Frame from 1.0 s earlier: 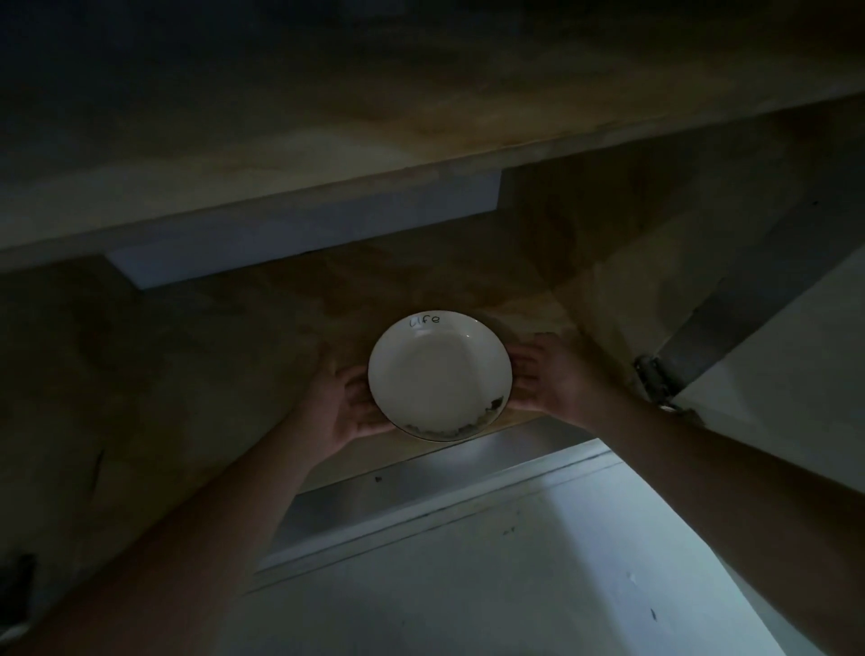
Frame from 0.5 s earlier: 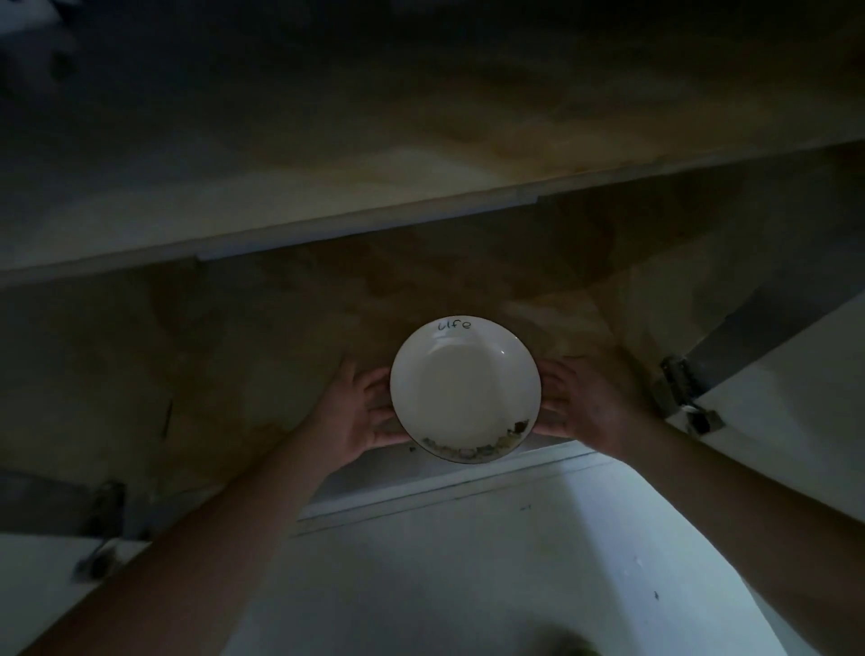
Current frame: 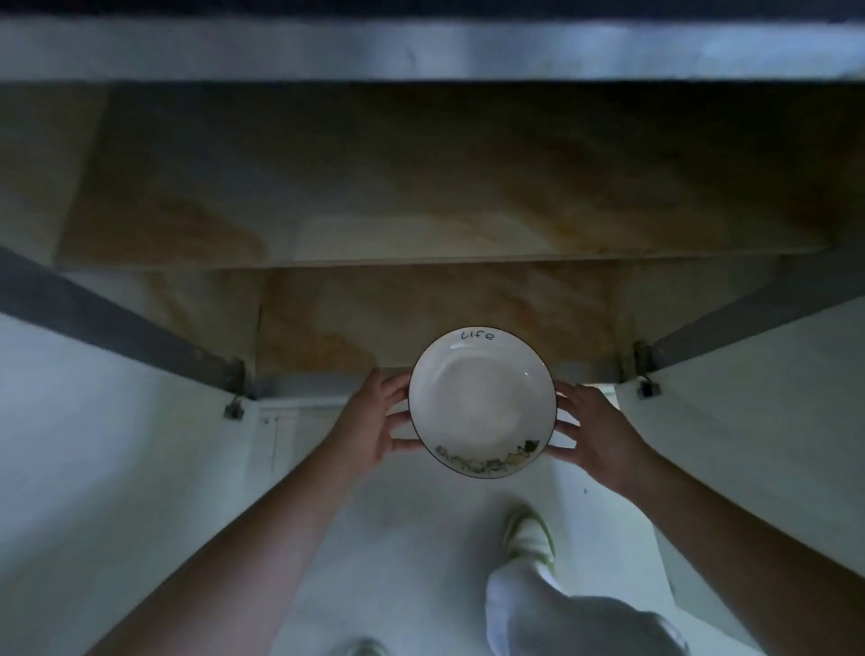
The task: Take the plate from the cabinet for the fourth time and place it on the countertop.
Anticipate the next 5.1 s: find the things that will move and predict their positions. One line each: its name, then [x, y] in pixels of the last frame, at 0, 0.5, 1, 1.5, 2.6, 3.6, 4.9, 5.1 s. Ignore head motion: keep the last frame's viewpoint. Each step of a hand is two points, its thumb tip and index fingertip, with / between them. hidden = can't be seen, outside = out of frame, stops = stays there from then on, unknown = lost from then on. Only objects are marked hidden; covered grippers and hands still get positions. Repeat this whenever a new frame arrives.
white plate with "Life" lettering and cartoon cats: [482, 402] [473, 553] hidden hidden hidden hidden hidden hidden
left hand: [379, 367]/[421, 377] [241, 523]/[327, 480] unknown
right hand: [561, 387]/[544, 385] [689, 509]/[606, 504] unknown

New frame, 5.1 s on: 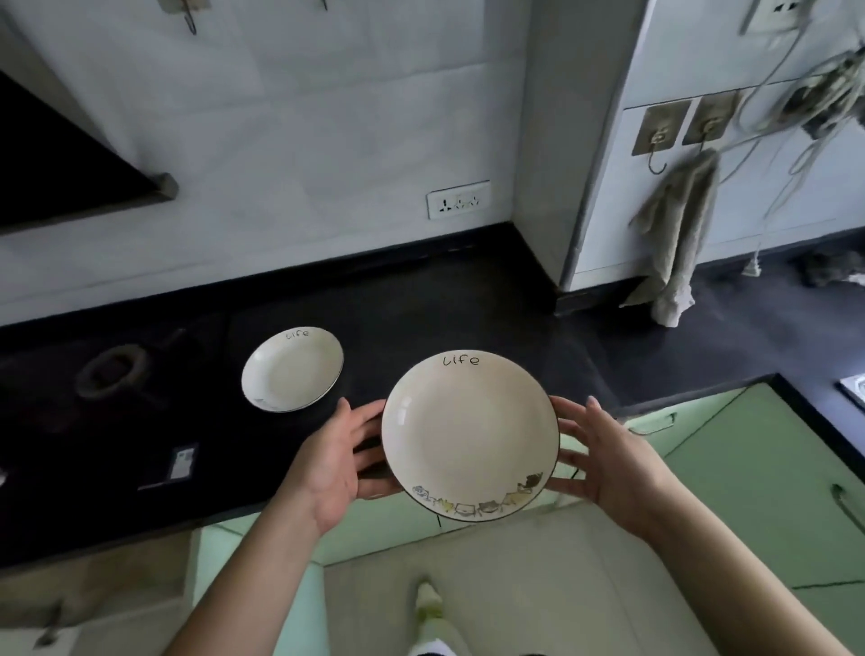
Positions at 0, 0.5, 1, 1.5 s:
white plate with "Life" lettering and cartoon cats: [470, 436] [418, 358] [450, 335] [456, 329]
left hand: [347, 399]/[390, 405] [329, 340]/[356, 341] [381, 324]/[396, 327] [403, 321]/[408, 321]
right hand: [586, 400]/[544, 402] [506, 329]/[478, 334] [512, 310]/[497, 317] [507, 304]/[497, 314]

